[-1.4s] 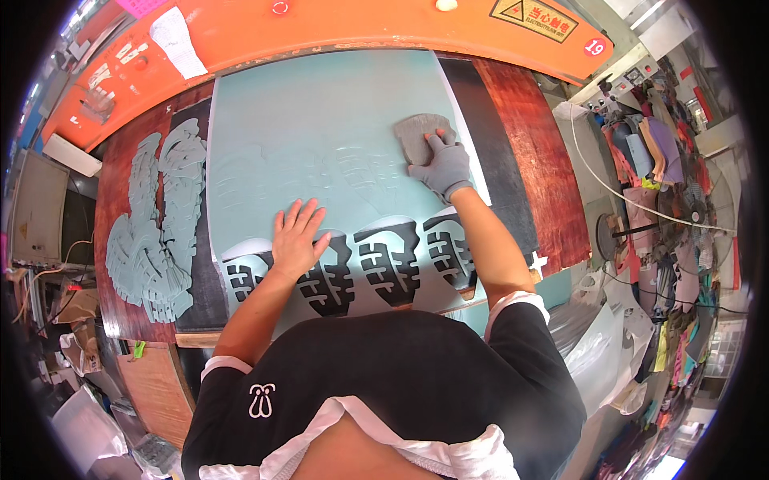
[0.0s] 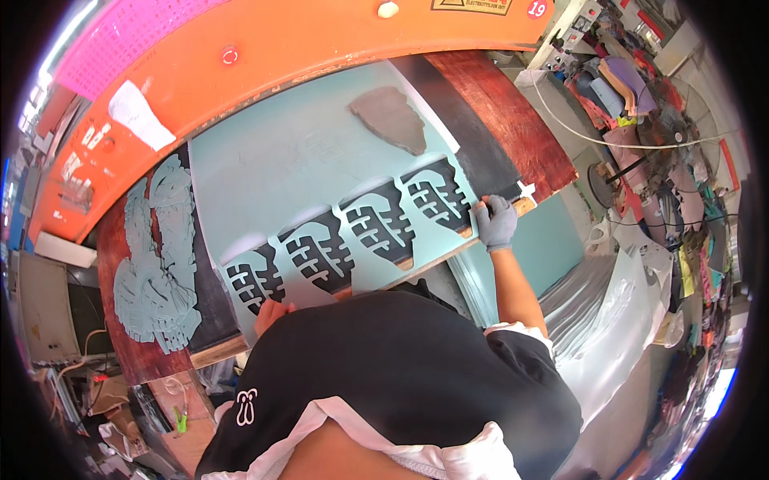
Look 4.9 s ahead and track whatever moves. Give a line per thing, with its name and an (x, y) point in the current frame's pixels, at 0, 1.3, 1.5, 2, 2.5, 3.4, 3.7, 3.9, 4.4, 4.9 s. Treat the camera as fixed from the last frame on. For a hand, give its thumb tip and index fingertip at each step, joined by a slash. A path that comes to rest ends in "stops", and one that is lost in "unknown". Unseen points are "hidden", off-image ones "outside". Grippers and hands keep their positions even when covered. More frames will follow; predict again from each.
gray sole-shaped cutting die: (390, 118) (390, 118) (390, 118) (390, 118) (502, 301) (578, 277) (587, 296) (592, 283) stops
large teal sheet with cutouts: (324, 186) (324, 186) (324, 186) (324, 186) (324, 186) (404, 310) (402, 307) (376, 272) (391, 281) (404, 290)
red wooden sliding press table: (330, 204) (348, 237) (346, 230) (369, 261) (389, 290) (373, 286) stops
left hand: (291, 306)/(283, 314) (268, 290)/(264, 302) (271, 287)/(265, 296) (327, 379)/(323, 387) (381, 435)/(376, 443) (392, 449)/(390, 458) (388, 447)/(384, 452) (401, 428)/(390, 422) (426, 371)/(436, 363) (451, 385)/(454, 385)
right hand: (479, 204)/(485, 202) (465, 198)/(472, 200) (469, 196)/(473, 199) (520, 282)/(524, 287) (500, 314)/(519, 282) (565, 288)/(579, 267) (552, 303)/(562, 282) (535, 300)/(539, 283) (546, 300)/(543, 308) (556, 315)/(559, 310)

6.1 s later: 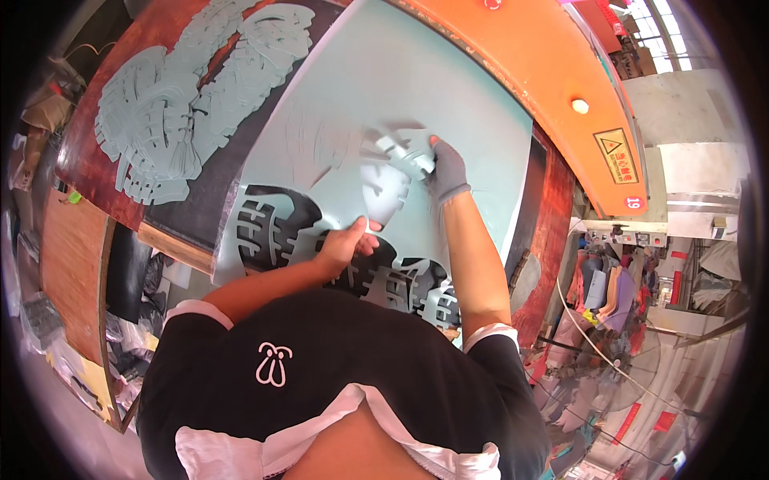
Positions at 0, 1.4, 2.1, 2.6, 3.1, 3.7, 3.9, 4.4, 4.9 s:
large teal sheet with cutouts: (384, 168) (394, 169) (406, 183) (406, 183) (407, 173) (418, 186) (418, 186) (418, 186) (422, 173)
bunch of teal cut sole pieces: (404, 152) (430, 58) (466, 188) (459, 206) (574, 122) (504, 228) (503, 233) (498, 204) (576, 165)
left hand: (360, 218)/(376, 229) (291, 171)/(310, 177) (369, 254)/(367, 249) (422, 235)/(439, 238) (404, 238)/(416, 247) (466, 285)/(466, 292) (461, 257)/(471, 258) (488, 283)/(497, 258) (458, 263)/(466, 235)
right hand: (437, 141)/(425, 138) (479, 62)/(464, 68) (457, 213)/(457, 201) (453, 242)/(451, 224) (590, 132)/(581, 126) (487, 257)/(490, 248) (488, 262)/(492, 249) (522, 196)/(511, 204) (599, 176)/(589, 174)

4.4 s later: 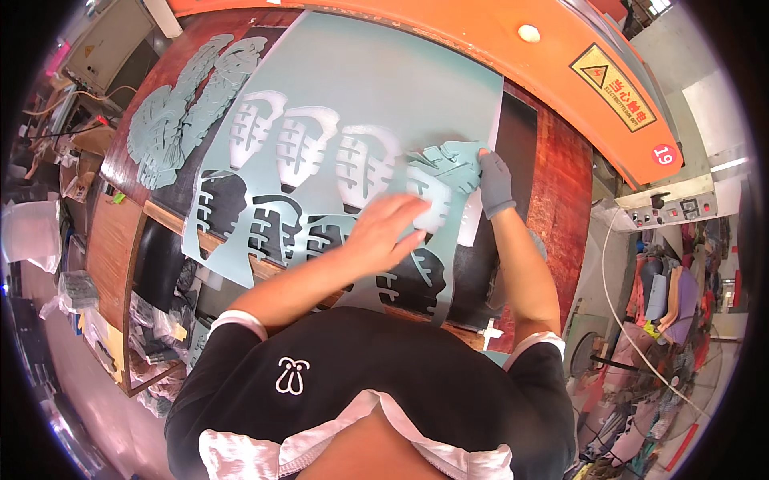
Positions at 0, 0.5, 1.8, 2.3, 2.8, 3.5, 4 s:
large teal sheet with cutouts: (348, 150) (354, 144) (264, 101) (264, 101) (264, 101) (324, 156) (324, 176)
bunch of teal cut sole pieces: (448, 164) (553, 108) (157, 71) (152, 121) stops
left hand: (418, 246)/(426, 215) (409, 235)/(416, 203) (193, 202)/(187, 192) (193, 210)/(189, 202) (187, 209)/(184, 205) (218, 189)/(222, 193) (202, 266)/(201, 267)
right hand: (482, 153)/(474, 166) (589, 116)/(577, 117) (155, 38)/(167, 41) (164, 134)/(163, 122) (185, 138)/(188, 115) (462, 270)/(453, 276) (435, 346)/(429, 356)

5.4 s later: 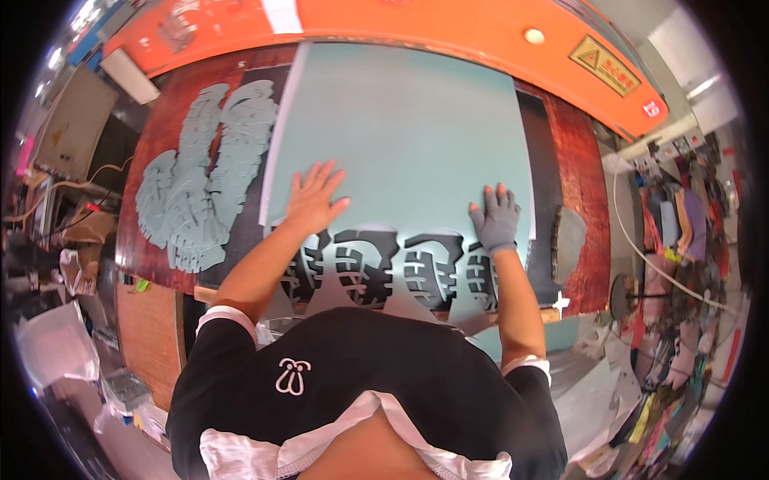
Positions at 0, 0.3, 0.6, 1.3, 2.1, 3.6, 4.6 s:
gray sole-shaped cutting die: (568, 242) (568, 233) (568, 235) (378, 160) (303, 153) (348, 138) (348, 138)
red wooden sliding press table: (373, 186) (373, 186) (373, 186) (373, 186) (373, 186) (363, 188) (370, 227)
left hand: (344, 202)/(339, 172) (340, 198)/(334, 170) (324, 188)/(321, 164) (278, 226)/(277, 211) (289, 151)/(283, 132) (257, 280)/(251, 288) (244, 254)/(243, 264)
right hand: (474, 208)/(490, 189) (541, 229)/(564, 218) (553, 232)/(580, 226) (380, 146)/(408, 129) (345, 198)/(358, 163) (497, 289)/(510, 286) (531, 264)/(530, 261)

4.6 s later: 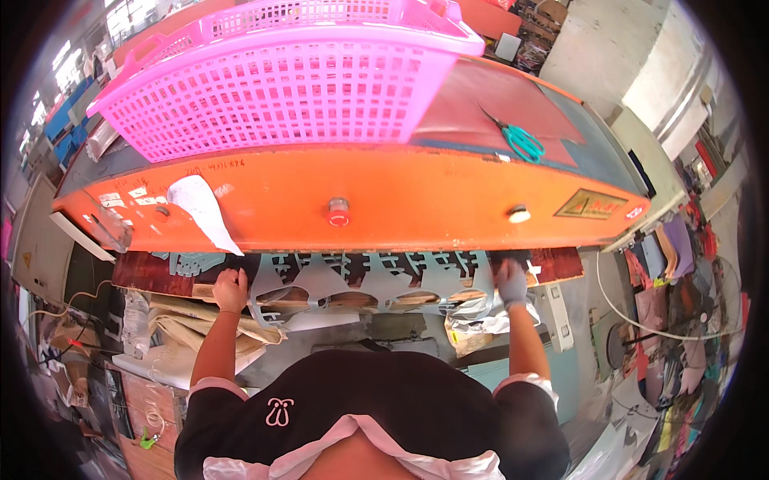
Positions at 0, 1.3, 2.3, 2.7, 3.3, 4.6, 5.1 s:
gray sole-shaped cutting die: (328, 239) (328, 239) (302, 328) (352, 334) (364, 335) (356, 337) (356, 337)
red wooden sliding press table: (354, 274) (328, 365) (308, 401) (308, 401) (308, 401) (324, 413) (345, 457)
left hand: (241, 270)/(237, 282) (248, 421)/(244, 431) (272, 381)/(257, 361) (266, 378)/(250, 356) (261, 376)/(248, 354) (242, 448)/(239, 440) (234, 432)/(233, 435)
right hand: (503, 260)/(502, 263) (526, 385)/(525, 389) (274, 371)/(300, 336) (320, 373)/(343, 335) (340, 379)/(358, 345) (463, 455)/(469, 450) (497, 430)/(500, 422)

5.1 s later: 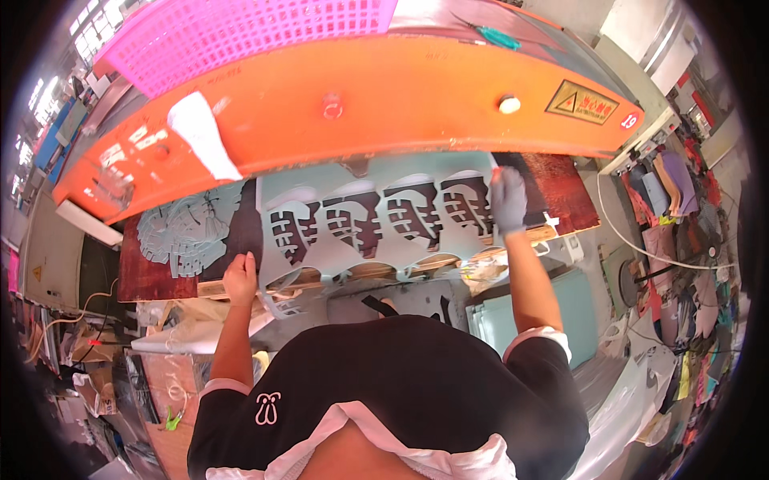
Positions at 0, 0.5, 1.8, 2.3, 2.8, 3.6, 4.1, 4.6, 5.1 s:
gray sole-shaped cutting die: (357, 164) (357, 164) (357, 164) (367, 280) (451, 288) (441, 313) (445, 337) (445, 337) hidden
red wooden sliding press table: (358, 224) (367, 250) (363, 351) (381, 383) (381, 383) (381, 383) (381, 383) (383, 390) (405, 433)
left hand: (250, 254)/(248, 267) (242, 259)/(241, 269) (278, 423)/(276, 433) (343, 398)/(337, 386) (343, 401)/(338, 388) (340, 399)/(335, 386) (323, 410)/(316, 397) (283, 452)/(282, 461) (271, 442)/(271, 448)
right hand: (493, 179)/(495, 176) (510, 223)/(511, 224) (541, 349)/(547, 343) (360, 363)/(383, 323) (437, 344)/(455, 309) (431, 347)/(448, 313) (489, 334)/(502, 308) (537, 394)/(545, 387) (570, 365)/(564, 353)

